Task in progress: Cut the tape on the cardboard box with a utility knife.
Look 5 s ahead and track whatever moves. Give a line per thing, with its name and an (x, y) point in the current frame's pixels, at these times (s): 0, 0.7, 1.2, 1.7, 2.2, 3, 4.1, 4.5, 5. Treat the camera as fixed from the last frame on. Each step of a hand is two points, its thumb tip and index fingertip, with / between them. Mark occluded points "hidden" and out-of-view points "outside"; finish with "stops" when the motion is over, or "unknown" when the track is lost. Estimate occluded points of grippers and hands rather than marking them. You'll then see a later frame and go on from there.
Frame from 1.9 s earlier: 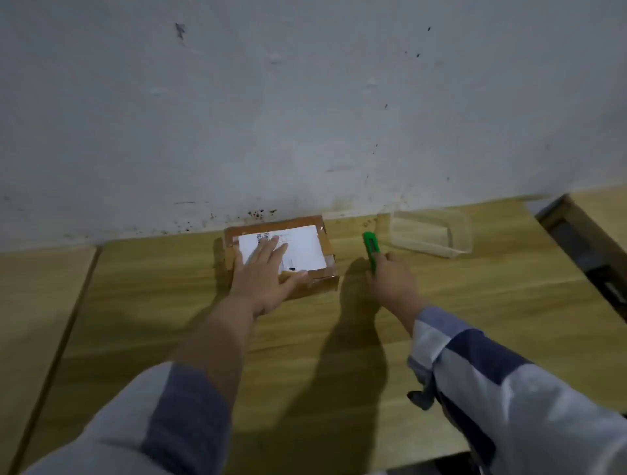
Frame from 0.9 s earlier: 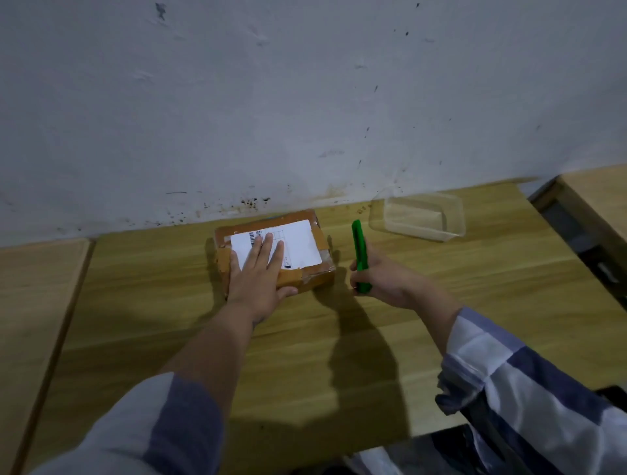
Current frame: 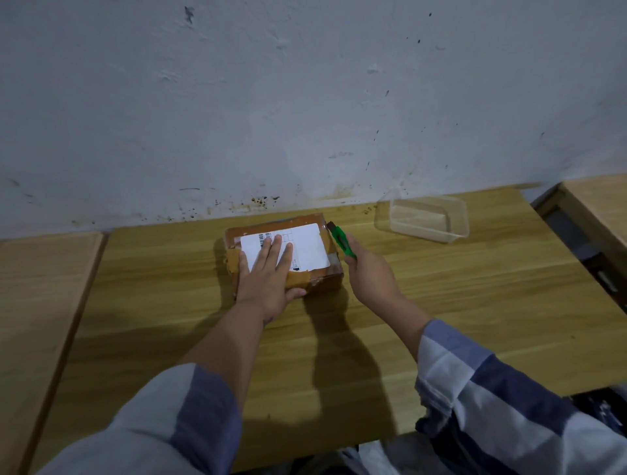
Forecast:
green utility knife: (346, 246) (335, 237) (348, 271) (363, 251) (366, 227) (384, 246) (371, 236) (369, 233) (384, 266)
cardboard box with white label: (284, 255) (284, 255) (284, 255) (292, 258) (305, 260) (330, 249) (327, 250) (324, 250) (329, 248)
left hand: (306, 284)/(289, 239) (303, 282)/(288, 238) (309, 284)/(291, 239) (312, 260)/(296, 233) (321, 274)/(308, 236) (364, 286)/(333, 240) (355, 287)/(342, 241) (345, 285)/(340, 241) (364, 285)/(342, 242)
right hand: (351, 256)/(350, 228) (346, 260)/(342, 222) (362, 297)/(355, 259) (340, 277)/(356, 245) (346, 246)/(342, 234) (386, 256)/(389, 229) (378, 259)/(377, 223) (377, 267)/(373, 227) (398, 306)/(388, 261)

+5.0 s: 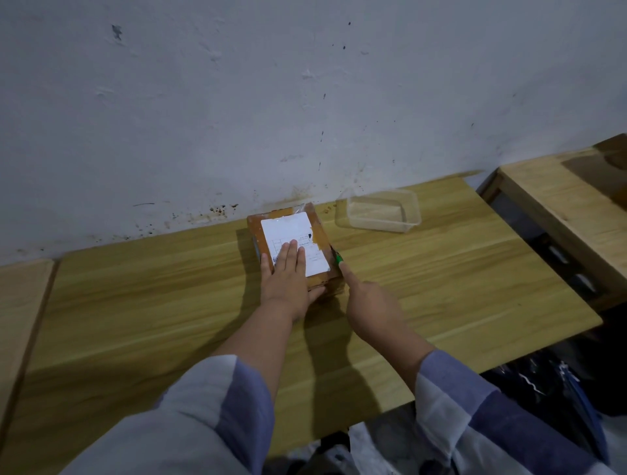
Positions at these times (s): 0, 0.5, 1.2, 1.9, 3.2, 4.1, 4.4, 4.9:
green utility knife: (339, 260) (334, 242) (336, 239) (331, 248) (330, 236) (332, 246) (333, 246) (348, 270)
left hand: (324, 281)/(300, 243) (317, 281)/(299, 242) (315, 283)/(300, 241) (316, 281)/(298, 243) (318, 282)/(300, 242) (310, 281)/(299, 241) (318, 282)/(300, 242) (330, 281)/(300, 243)
right hand: (355, 296)/(342, 255) (340, 254)/(337, 225) (340, 243)/(335, 223) (351, 285)/(334, 243) (336, 244)/(331, 221) (343, 266)/(333, 234) (347, 273)/(336, 239) (357, 286)/(350, 257)

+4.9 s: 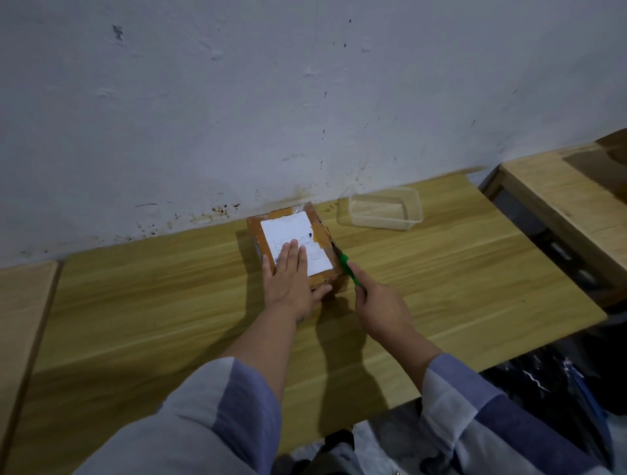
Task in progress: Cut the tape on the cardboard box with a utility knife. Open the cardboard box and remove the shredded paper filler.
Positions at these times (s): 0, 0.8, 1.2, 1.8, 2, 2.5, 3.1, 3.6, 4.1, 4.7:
green utility knife: (349, 268) (360, 305) (368, 287) (360, 283) (347, 309) (345, 323) (374, 306) (375, 240) (328, 231) (331, 233)
cardboard box with white label: (295, 252) (301, 252) (303, 250) (303, 250) (302, 251) (302, 251) (302, 250) (307, 252) (285, 262) (284, 263)
left hand: (331, 279)/(300, 241) (321, 294)/(309, 252) (324, 298)/(316, 250) (326, 298)/(317, 251) (326, 297)/(316, 252) (324, 298)/(316, 252) (327, 297)/(315, 252) (324, 247)/(298, 223) (299, 264)/(266, 245) (302, 265)/(268, 241)
right hand: (358, 284)/(351, 255) (359, 316)/(366, 289) (368, 296)/(373, 274) (359, 294)/(366, 270) (347, 318)/(355, 291) (349, 338)/(356, 308) (376, 315)/(369, 298) (377, 246)/(384, 243) (331, 238)/(337, 233) (279, 219)/(268, 213)

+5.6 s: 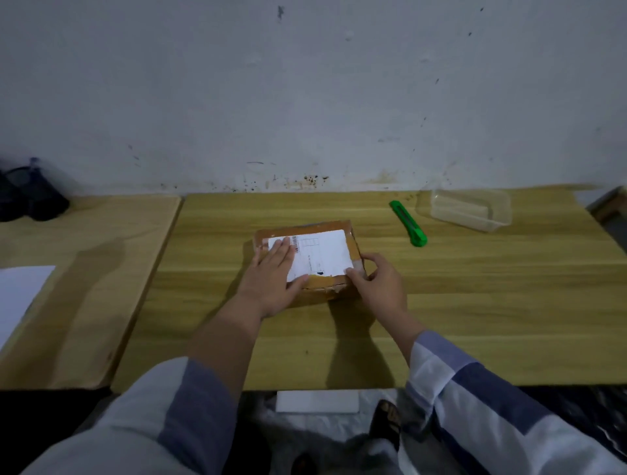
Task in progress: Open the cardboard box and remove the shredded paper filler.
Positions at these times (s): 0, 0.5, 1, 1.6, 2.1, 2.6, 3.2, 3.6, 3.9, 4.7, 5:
cardboard box with white label: (310, 261) (306, 270) (306, 271) (302, 273) (305, 252) stops
left hand: (306, 272)/(291, 239) (290, 298)/(251, 254) (290, 300)/(251, 254) (258, 235)/(248, 216) (261, 185)/(251, 156) (269, 196)/(263, 183) (290, 266)/(287, 232) (283, 288)/(297, 235) (286, 286)/(300, 240) (293, 286)/(299, 245) (286, 277)/(300, 245)
right hand: (350, 268)/(361, 253) (339, 297)/(339, 277) (340, 286)/(332, 277) (350, 234)/(347, 225) (341, 172)/(342, 151) (336, 185)/(340, 170) (318, 262)/(321, 240) (310, 288)/(311, 236) (310, 288)/(307, 243) (309, 284)/(310, 256) (309, 284)/(310, 263)

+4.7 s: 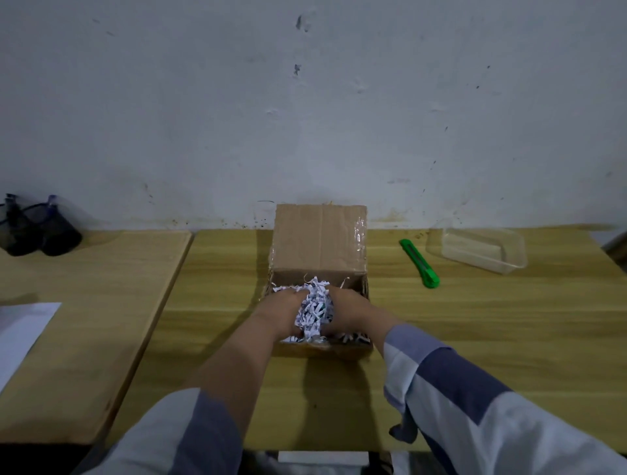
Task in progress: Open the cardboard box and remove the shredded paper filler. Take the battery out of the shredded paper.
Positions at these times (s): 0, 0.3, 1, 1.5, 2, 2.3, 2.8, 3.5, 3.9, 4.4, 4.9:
bunch of white shredded paper: (313, 311) (312, 313) (411, 283) (540, 336) (561, 350) (545, 355) (553, 357) (539, 350) stops
mint green battery pack: hidden hidden hidden hidden hidden (558, 354) (558, 354) (556, 349) (604, 339) (593, 272) (596, 281)
left hand: (302, 330)/(308, 287) (294, 321)/(309, 286) (399, 282)/(411, 256) (513, 330)/(529, 303) (563, 366)/(532, 299) (540, 347)/(529, 325) (556, 345)/(548, 327) (528, 335)/(529, 316) (525, 338)/(524, 315) (537, 343)/(526, 323) (535, 345)/(524, 326)
right hand: (319, 331)/(319, 298) (318, 330)/(320, 306) (418, 295)/(420, 266) (553, 345)/(544, 309) (582, 343)/(569, 303) (572, 344)/(559, 330) (573, 327)/(584, 345) (551, 341)/(554, 333) (589, 326)/(599, 323) (582, 271)/(588, 270) (569, 296)/(579, 276)

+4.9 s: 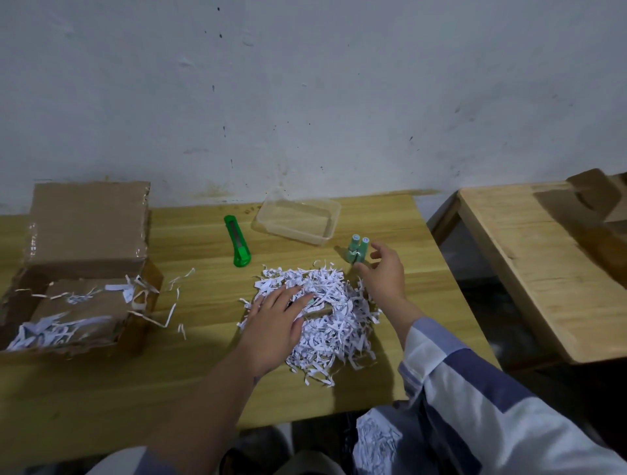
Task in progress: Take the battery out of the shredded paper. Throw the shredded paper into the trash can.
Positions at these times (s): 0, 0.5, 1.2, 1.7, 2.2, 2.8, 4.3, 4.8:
bunch of white shredded paper: (313, 318) (313, 318) (313, 318) (313, 318) (313, 318) (313, 318) (307, 319) (296, 307)
mint green batteries with brown packet: (316, 309) (316, 309) (319, 297) (336, 284) (311, 283) (314, 287) (392, 255) (392, 255)
left hand: (301, 317)/(311, 297) (295, 307)/(303, 281) (283, 310)/(289, 286) (288, 301)/(293, 284) (309, 299)/(303, 263) (308, 297)/(313, 255) (290, 310)/(279, 269) (297, 334)/(285, 270)
right hand: (355, 264)/(371, 243) (326, 313)/(320, 296) (336, 296)/(330, 283) (361, 287)/(358, 270) (333, 288)/(332, 275) (322, 287)/(318, 268) (324, 298)/(329, 270) (302, 327)/(297, 276)

